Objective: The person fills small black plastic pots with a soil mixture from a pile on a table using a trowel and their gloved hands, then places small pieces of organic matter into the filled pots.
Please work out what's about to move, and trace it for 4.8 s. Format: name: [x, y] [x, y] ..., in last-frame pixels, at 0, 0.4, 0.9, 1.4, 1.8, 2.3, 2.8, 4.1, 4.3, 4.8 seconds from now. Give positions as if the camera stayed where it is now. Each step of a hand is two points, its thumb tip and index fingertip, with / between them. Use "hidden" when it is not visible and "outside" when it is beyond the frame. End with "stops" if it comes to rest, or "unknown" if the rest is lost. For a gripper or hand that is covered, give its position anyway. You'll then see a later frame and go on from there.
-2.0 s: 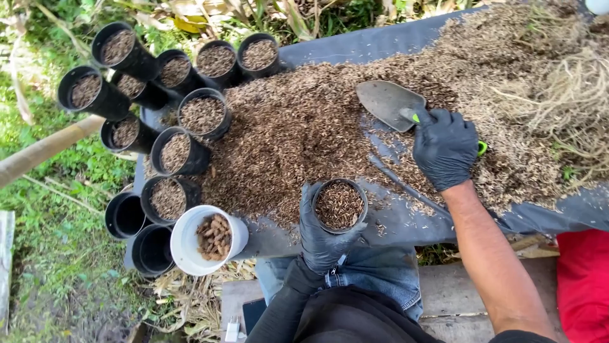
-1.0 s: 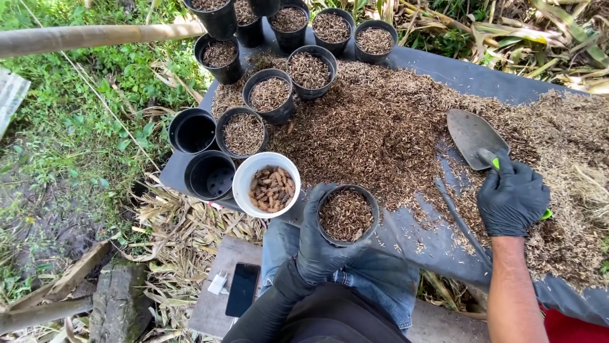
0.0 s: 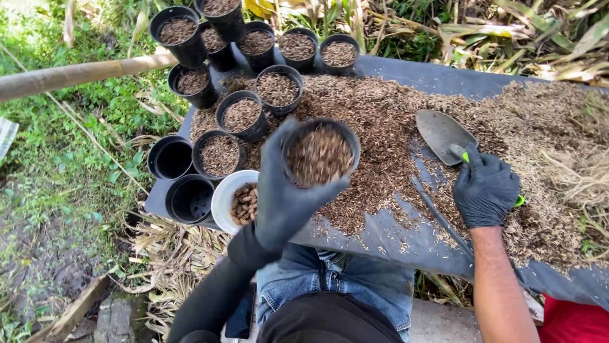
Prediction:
small black pot of soil: [321, 155] [397, 23] [401, 44] [388, 54] [388, 55] [393, 57] [399, 58] stops
left hand: [344, 183]/[292, 125] [421, 45]/outside [416, 59]/[383, 18] [403, 66]/[371, 37] [406, 67]/[374, 40] [411, 71]/[383, 41] [418, 70]/[376, 35] [371, 91]/[376, 74] [346, 99]/[358, 86] [272, 172]/[285, 146]

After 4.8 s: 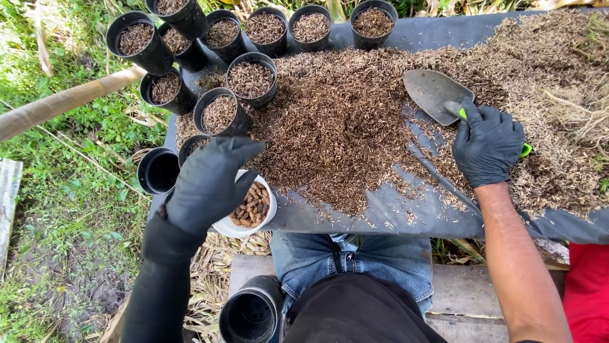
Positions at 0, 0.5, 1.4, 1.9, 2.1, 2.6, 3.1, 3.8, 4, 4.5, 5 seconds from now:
garden trowel with green-tipped handle: [454, 108] [454, 109] [454, 106] [454, 107] [455, 108] [460, 109] [457, 109] [457, 109] [457, 109] [460, 109] [379, 154]
small black pot of soil: [252, 80] [252, 80] [252, 80] [252, 80] [253, 79] [268, 70] [392, 123] [353, 178] [337, 186] [327, 177] [327, 180]
left hand: [256, 171]/[264, 142] [247, 170]/[255, 168] [228, 81]/[227, 69] [232, 78]/[243, 78] [236, 71]/[231, 62] [289, 96]/[260, 52] [385, 165]/[378, 52] [365, 202]/[332, 154] [353, 204]/[306, 163] [349, 190]/[297, 166] [349, 190]/[298, 167]
right hand: [464, 118]/[466, 101] [464, 120]/[466, 99] [463, 119]/[467, 100] [465, 120]/[467, 99] [464, 120]/[467, 102] [455, 109]/[483, 76] [372, 156]/[407, 99] [435, 138]/[440, 112] [462, 128]/[467, 97] [437, 123]/[437, 103] [350, 178]/[351, 158]

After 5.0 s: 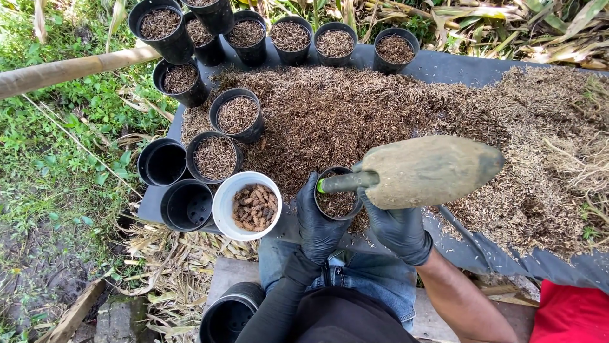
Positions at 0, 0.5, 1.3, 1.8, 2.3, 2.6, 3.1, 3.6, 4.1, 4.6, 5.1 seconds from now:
garden trowel with green-tipped handle: [395, 175] [412, 180] [393, 191] [408, 198] [402, 204] [388, 196] [400, 197] [415, 200] [395, 187] [444, 180] [376, 187]
small black pot of soil: [338, 193] [336, 193] [337, 194] [337, 193] [336, 194] [336, 192] [335, 194] [334, 193] [334, 195] [327, 194] [327, 200]
left hand: [357, 206]/[311, 177] [353, 209]/[311, 177] [354, 209]/[312, 175] [347, 212]/[308, 175] [353, 208]/[309, 176] [352, 208]/[311, 176] [351, 210]/[307, 177] [349, 210]/[308, 178] [355, 211]/[313, 178] [344, 210]/[301, 180] [351, 217]/[303, 182]
right hand: [361, 195]/[366, 175] [380, 203]/[387, 197] [378, 191]/[377, 189] [372, 222]/[391, 210] [376, 208]/[378, 203] [368, 205]/[368, 200] [385, 209]/[376, 208] [388, 216]/[378, 211] [365, 201]/[361, 188] [407, 198]/[416, 181] [382, 207]/[383, 181]

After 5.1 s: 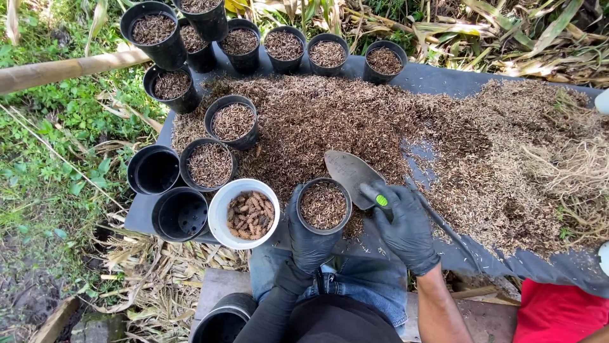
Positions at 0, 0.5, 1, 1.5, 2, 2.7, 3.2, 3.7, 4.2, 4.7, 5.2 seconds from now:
garden trowel with green-tipped handle: [369, 192] [371, 191] [371, 191] [371, 191] [371, 191] [368, 191] [367, 192] [366, 192] [367, 193] [370, 192] [400, 176]
small black pot of soil: [324, 206] [331, 213] [447, 69] [430, 67] [430, 72] stops
small black pot of soil: [232, 122] [232, 122] [232, 122] [232, 122] [232, 122] [232, 122] [232, 122] [232, 122] [239, 115] [303, 114] [350, 203]
left hand: [347, 222]/[300, 188] [349, 233]/[306, 190] [330, 212]/[310, 191] [327, 210]/[310, 190] [328, 208]/[314, 186] [352, 239]/[356, 234] [184, 166]/[183, 157] [228, 132]/[224, 124] [255, 127]/[230, 97] [325, 138]/[297, 61] [382, 225]/[331, 161]
right hand: [376, 212]/[376, 187] [324, 247]/[342, 179] [422, 73]/[478, 41] [403, 75]/[459, 42] [392, 124]/[396, 95] [369, 210]/[384, 200] [368, 208]/[382, 191] [366, 207]/[384, 192] [374, 211]/[385, 199] [375, 209]/[387, 199] [397, 194]/[406, 189]

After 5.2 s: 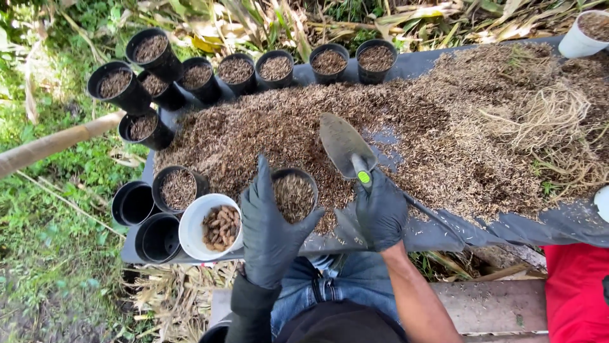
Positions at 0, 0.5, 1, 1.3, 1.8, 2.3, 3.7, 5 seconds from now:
garden trowel with green-tipped handle: [358, 163] [372, 159] [364, 167] [377, 173] [388, 189] [342, 188] [323, 198] [346, 198]
small black pot of soil: [292, 195] [296, 205] [286, 210] [285, 207] stops
left hand: [327, 210]/[259, 159] [324, 219]/[254, 194] [311, 210]/[257, 203] [313, 210]/[256, 200] [313, 210]/[258, 192] [309, 209]/[257, 197] stops
right hand: [358, 181]/[368, 175] [365, 179]/[382, 168] [367, 186]/[373, 175] [377, 189]/[383, 174] [351, 187]/[351, 183] [311, 196]/[298, 202] [293, 207]/[303, 219] [307, 194]/[305, 196]

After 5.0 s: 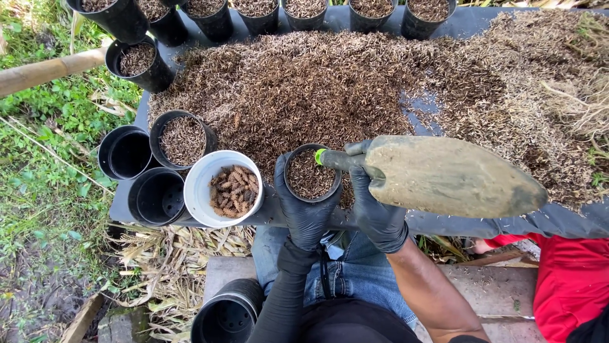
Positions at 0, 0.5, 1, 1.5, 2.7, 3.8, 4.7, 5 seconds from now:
garden trowel with green-tipped handle: [409, 171] [456, 177] [392, 163] [387, 164] [385, 164] [375, 164] [366, 166] [366, 166]
small black pot of soil: [312, 173] [314, 176] [313, 178] [313, 178] [314, 179] [337, 139] [530, 39] outside
left hand: [337, 186]/[276, 157] [337, 188]/[276, 160] [334, 190]/[276, 163] [339, 188]/[279, 163] [338, 191]/[281, 164] [363, 154]/[294, 109] [358, 184]/[328, 154] [356, 179]/[329, 153]
right hand: [351, 162]/[346, 165] [398, 157]/[394, 152] [375, 174]/[385, 174] [382, 175]/[388, 161] [388, 170]/[381, 159] [374, 192]/[380, 149] [492, 60]/[588, 1] outside

